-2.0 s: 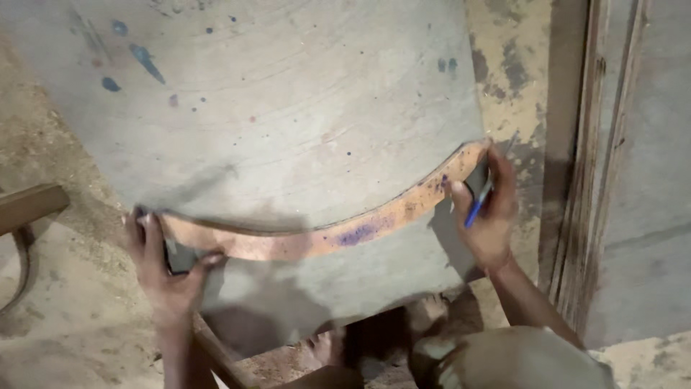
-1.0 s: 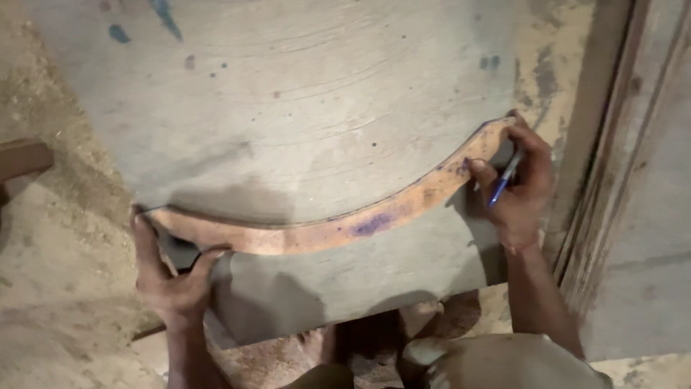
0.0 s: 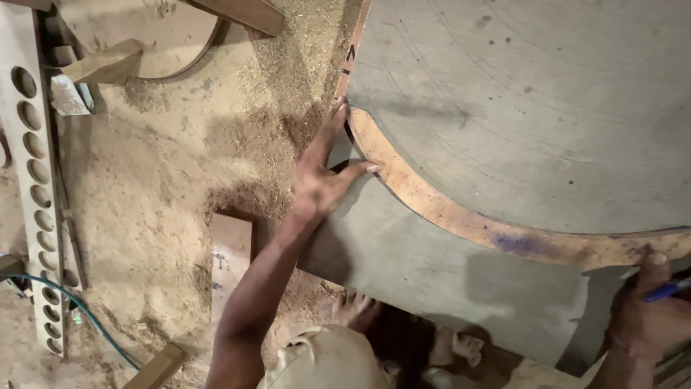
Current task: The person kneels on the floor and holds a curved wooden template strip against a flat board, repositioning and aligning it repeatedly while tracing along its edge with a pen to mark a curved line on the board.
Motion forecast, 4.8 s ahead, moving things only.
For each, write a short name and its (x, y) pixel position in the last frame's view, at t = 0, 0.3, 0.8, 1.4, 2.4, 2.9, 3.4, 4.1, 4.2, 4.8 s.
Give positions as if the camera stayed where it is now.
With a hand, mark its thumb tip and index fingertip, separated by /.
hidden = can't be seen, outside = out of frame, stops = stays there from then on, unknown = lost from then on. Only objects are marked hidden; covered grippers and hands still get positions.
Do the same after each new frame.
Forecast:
curved wooden template strip: (486, 231) (487, 233) (472, 233) (472, 234) (488, 235) (485, 232) (478, 225) (475, 224) (479, 229) (458, 229)
blue-capped pen: (669, 287) (671, 287) (655, 292) (654, 292) (672, 294) (640, 357) (438, 97) (427, 135) (444, 160) (620, 246)
left hand: (376, 171)/(340, 109) (377, 166)/(345, 106) (357, 164)/(337, 116) (349, 168)/(318, 112) (356, 157)/(326, 110) (482, 299)/(496, 248) (481, 297)/(504, 242) (481, 300)/(505, 243) (485, 306)/(505, 244) (485, 308)/(493, 249)
right hand: (649, 265)/(648, 266) (647, 268)/(656, 266) (634, 261)/(690, 253) (640, 257)/outside (645, 258)/outside (633, 320)/(639, 272) (404, 113)/(400, 105) (404, 138)/(397, 129) (416, 165)/(413, 154) (589, 249)/(579, 245)

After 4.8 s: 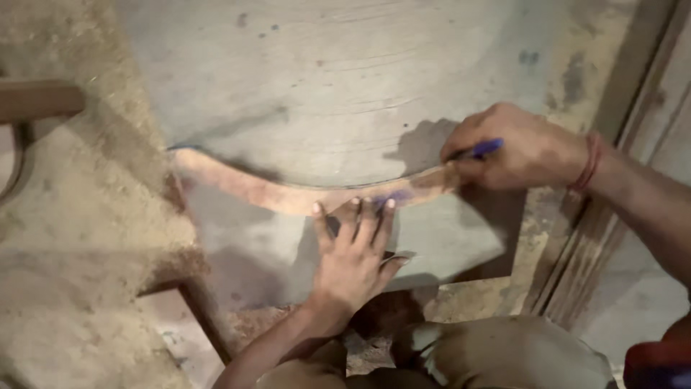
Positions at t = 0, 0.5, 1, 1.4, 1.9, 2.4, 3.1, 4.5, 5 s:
curved wooden template strip: (351, 200) (357, 200) (364, 201) (361, 197) (374, 197) (397, 161) (398, 157) (364, 196) (365, 204)
blue-capped pen: (475, 151) (572, 83) (606, 73) (564, 204) (474, 225) (330, 281) (204, 198) (567, 165) (476, 208)
left hand: (405, 258)/(387, 203) (404, 260)/(387, 203) (405, 258)/(388, 204) (371, 242)/(385, 199) (371, 196)/(344, 194) (418, 178)/(393, 150) (431, 169)/(414, 142) (381, 190)/(405, 197) (395, 210)/(400, 200)
right hand: (453, 166)/(448, 166) (531, 117)/(523, 106) (561, 105)/(561, 93) (524, 171)/(522, 150) (454, 204)/(461, 182) (310, 253)/(301, 245) (190, 184)/(184, 177) (554, 145)/(552, 135) (475, 189)/(471, 184)

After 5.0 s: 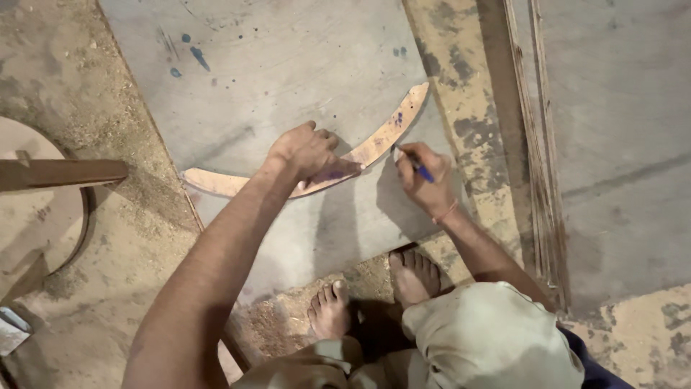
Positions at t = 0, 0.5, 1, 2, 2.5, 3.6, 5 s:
curved wooden template strip: (324, 179) (321, 178) (328, 202) (336, 201) (340, 197) (333, 203) (337, 198)
blue-capped pen: (416, 165) (443, 120) (449, 147) (455, 150) (447, 141) (453, 147) (448, 144)
left hand: (345, 176)/(352, 173) (256, 181)/(210, 145) (251, 205)/(193, 186) (252, 223)/(200, 203) (259, 216)/(202, 202) (249, 222)/(197, 207) (252, 215)/(197, 201)
right hand: (407, 150)/(405, 149) (421, 108)/(440, 82) (425, 136)/(440, 109) (432, 141)/(445, 111) (421, 138)/(433, 106) (426, 145)/(442, 110) (418, 146)/(436, 113)

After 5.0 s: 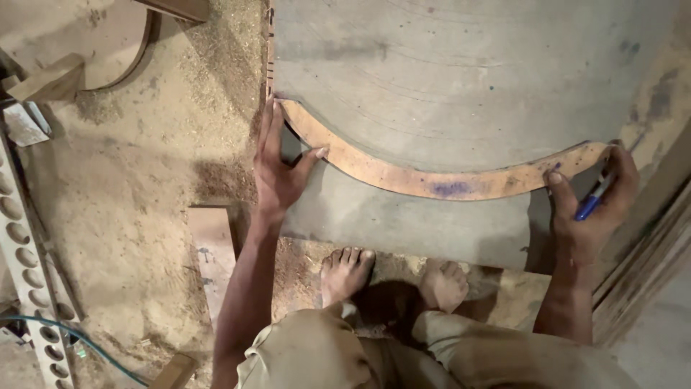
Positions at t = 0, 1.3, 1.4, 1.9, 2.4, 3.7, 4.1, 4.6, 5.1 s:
curved wooden template strip: (430, 185) (421, 189) (424, 189) (425, 188) (427, 186) (415, 181) (412, 183) (409, 185) (417, 188)
blue-capped pen: (595, 198) (591, 203) (591, 204) (591, 199) (587, 224) (303, 74) (366, 126) (546, 156) (658, 118)
left hand: (325, 148)/(276, 103) (317, 150)/(275, 106) (322, 150)/(280, 113) (415, 215)/(392, 170) (434, 242)/(431, 186) (424, 243)/(429, 189) (428, 254)/(428, 190) stops
right hand: (554, 177)/(610, 154) (549, 180)/(614, 155) (549, 181)/(613, 156) (551, 178)/(612, 155) (570, 174)/(594, 149) (285, 90)/(284, 86) (342, 136)/(337, 129) (521, 174)/(515, 170) (608, 140)/(603, 131)

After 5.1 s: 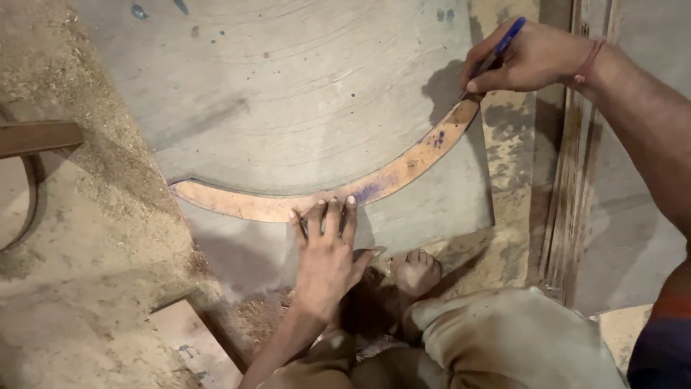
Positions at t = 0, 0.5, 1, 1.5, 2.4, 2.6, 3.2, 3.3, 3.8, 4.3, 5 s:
curved wooden template strip: (340, 199) (340, 197) (343, 195) (359, 183) (385, 160) (389, 164) (341, 207) (341, 208) (340, 208) (337, 202) (344, 231)
blue-capped pen: (494, 55) (568, 86) (446, 198) (411, 267) (331, 266) (317, 266) (523, 154) (523, 145) (484, 181) (510, 152) (493, 176)
left hand: (374, 252)/(350, 200) (366, 247)/(350, 196) (343, 193)/(321, 190) (377, 175)/(357, 177) (365, 181)/(335, 169) (387, 164)/(358, 145) (357, 211)/(328, 193) (341, 211)/(358, 197) (338, 216)/(348, 186) (258, 184)/(239, 148) (242, 218)/(172, 201)
right hand: (469, 89)/(462, 82) (517, 101)/(510, 90) (423, 187)/(418, 163) (380, 241)/(369, 226) (251, 234)/(246, 230) (296, 247)/(291, 241) (504, 138)/(501, 127) (502, 130)/(498, 119) (466, 164)/(459, 158) (496, 132)/(513, 106) (471, 158)/(489, 134)

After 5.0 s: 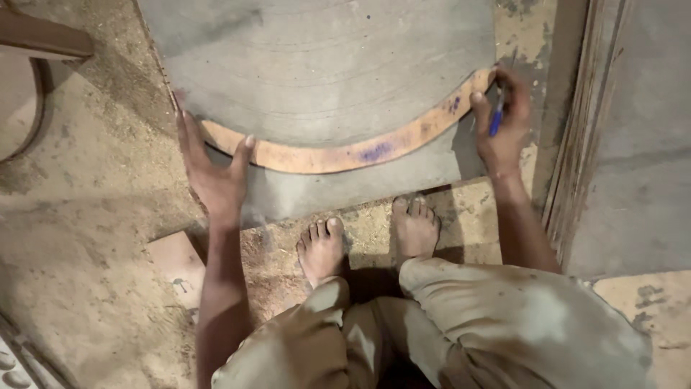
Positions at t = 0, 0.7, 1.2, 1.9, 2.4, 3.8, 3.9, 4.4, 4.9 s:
blue-capped pen: (498, 112) (498, 112) (494, 104) (495, 116) (496, 110) (495, 110) (495, 110) (460, 117) (222, 86)
left hand: (250, 138)/(183, 111) (252, 158)/(190, 133) (257, 152)/(185, 124) (250, 159)/(195, 131) (252, 160)/(196, 133) (342, 175)/(322, 150) (370, 191)/(356, 157) (354, 198)/(361, 148) (362, 188)/(364, 150)
right hand: (477, 92)/(498, 69) (479, 93)/(499, 65) (463, 91)/(486, 63) (473, 99)/(495, 70) (472, 96)/(497, 66) (465, 102)/(495, 74) (464, 102)/(495, 74) (427, 85)/(423, 62) (208, 102)/(208, 102)

